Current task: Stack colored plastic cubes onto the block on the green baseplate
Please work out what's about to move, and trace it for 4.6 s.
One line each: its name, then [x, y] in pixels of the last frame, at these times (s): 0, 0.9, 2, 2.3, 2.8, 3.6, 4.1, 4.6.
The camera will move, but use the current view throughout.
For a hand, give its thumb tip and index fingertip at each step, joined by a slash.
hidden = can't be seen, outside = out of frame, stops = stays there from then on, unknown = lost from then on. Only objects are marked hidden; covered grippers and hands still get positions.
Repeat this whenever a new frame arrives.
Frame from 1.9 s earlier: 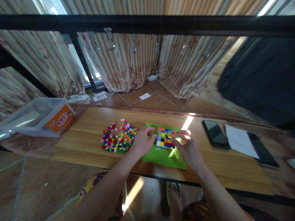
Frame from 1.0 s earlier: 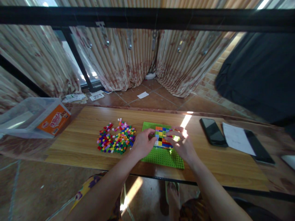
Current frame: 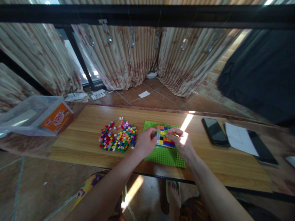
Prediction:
left hand: [156, 138]/[158, 133] [156, 138]/[158, 134] [124, 140]/[129, 141] [123, 141]/[129, 141] [125, 137]/[129, 140] [129, 136]/[132, 138] [149, 136]/[152, 134] [160, 134]/[158, 129]
right hand: [166, 135]/[168, 133] [165, 135]/[169, 132] [136, 148]/[134, 148] [133, 147]/[129, 145] [137, 142]/[133, 140] [136, 145]/[131, 142] [166, 137]/[162, 136] [167, 137]/[162, 131]

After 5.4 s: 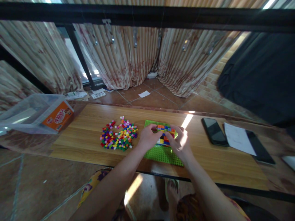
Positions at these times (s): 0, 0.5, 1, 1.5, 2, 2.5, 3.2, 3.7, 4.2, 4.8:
left hand: [162, 132]/[159, 128] [161, 132]/[158, 128] [142, 119]/[142, 118] [127, 116]/[128, 114] [129, 118]/[128, 115] [141, 124]/[143, 121] [158, 137]/[159, 132] [158, 138]/[160, 134] [158, 137]/[159, 133] [123, 129]/[127, 128]
right hand: [167, 132]/[169, 126] [165, 132]/[168, 126] [179, 124]/[176, 122] [138, 150]/[135, 148] [131, 147]/[131, 149] [158, 139]/[155, 138] [169, 134]/[169, 136] [167, 134]/[171, 134] [171, 132]/[172, 133] [181, 124]/[180, 127]

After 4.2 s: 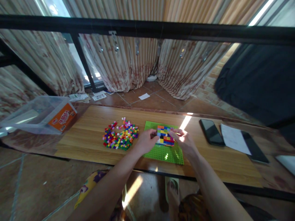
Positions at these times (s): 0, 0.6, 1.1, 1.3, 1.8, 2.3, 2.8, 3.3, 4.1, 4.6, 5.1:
small pale pink cube: hidden hidden hidden hidden hidden hidden [162, 135] [179, 130] hidden hidden hidden
small dark green cube piece: hidden hidden hidden hidden [142, 123] [142, 123] [142, 123] [142, 123] [142, 123] [144, 129] [148, 139]
left hand: [158, 138]/[159, 134] [124, 130]/[129, 129] [128, 133]/[131, 131] [129, 133]/[131, 132] [126, 129]/[129, 128] [136, 124]/[137, 125] [162, 139]/[162, 134] [153, 137]/[154, 137] [137, 135]/[138, 133] [142, 124]/[143, 124] [147, 142]/[147, 142]
right hand: [170, 132]/[171, 134] [180, 125]/[179, 128] [176, 127]/[175, 130] [176, 127]/[175, 131] [174, 128]/[174, 131] [173, 128]/[172, 131] [163, 139]/[162, 139] [179, 130]/[178, 131] [142, 143]/[138, 143] [144, 143]/[139, 143] [148, 138]/[149, 141]

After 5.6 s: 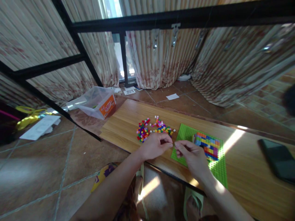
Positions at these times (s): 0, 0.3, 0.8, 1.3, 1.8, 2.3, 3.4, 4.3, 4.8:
small red cube: hidden hidden hidden hidden [180, 138] [189, 141] hidden hidden hidden
left hand: [172, 145]/[172, 148] [165, 143]/[165, 145] [157, 125]/[158, 123] [157, 125]/[157, 125] [185, 143]/[183, 140] [192, 143]/[188, 139] [166, 129]/[167, 129] [163, 128]/[164, 130] [162, 128]/[163, 129]
right hand: [176, 144]/[175, 146] [170, 145]/[166, 144] [173, 145]/[169, 143] [175, 145]/[171, 144] [183, 137]/[182, 140] [193, 140]/[190, 142] [230, 144]/[226, 144] [216, 142]/[214, 142] [216, 141]/[214, 137]

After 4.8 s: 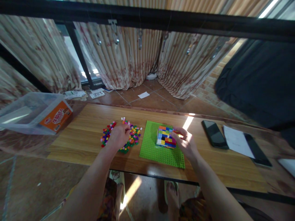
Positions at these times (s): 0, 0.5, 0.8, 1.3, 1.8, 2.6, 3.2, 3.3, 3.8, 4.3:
small purple cube: hidden hidden hidden hidden hidden [143, 139] [127, 131] [130, 131] [151, 140] [171, 137]
left hand: [128, 131]/[131, 131] [121, 128]/[124, 128] [101, 133]/[104, 132] [109, 138]/[114, 136] [113, 136]/[115, 135] [146, 142]/[143, 141] [130, 131]/[130, 129] [132, 132]/[132, 131] [152, 142]/[150, 142] [154, 138]/[156, 137]
right hand: [171, 132]/[172, 129] [171, 134]/[171, 131] [171, 134]/[172, 131] [173, 132]/[173, 131] [174, 131]/[174, 130] [144, 140]/[143, 140] [135, 137]/[133, 131] [136, 136]/[133, 131] [153, 141]/[150, 141] [172, 138]/[171, 138]

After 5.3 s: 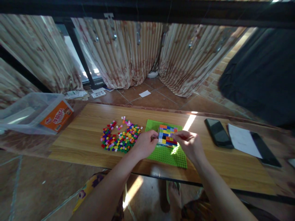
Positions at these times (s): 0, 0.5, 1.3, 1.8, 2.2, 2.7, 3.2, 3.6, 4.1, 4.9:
left hand: [157, 140]/[160, 139] [154, 139]/[157, 137] [114, 131]/[118, 130] [107, 136]/[113, 134] [110, 144]/[113, 141] [113, 139]/[117, 139] [115, 141]/[117, 139] [122, 132]/[124, 130] [146, 134]/[144, 132] [146, 137]/[144, 139]
right hand: [173, 136]/[172, 138] [181, 131]/[181, 133] [165, 141]/[166, 130] [173, 141]/[169, 134] [175, 142]/[172, 135] [175, 142]/[173, 135] [174, 142]/[172, 134] [167, 140]/[166, 132] [144, 135]/[144, 137] [144, 134]/[143, 141]

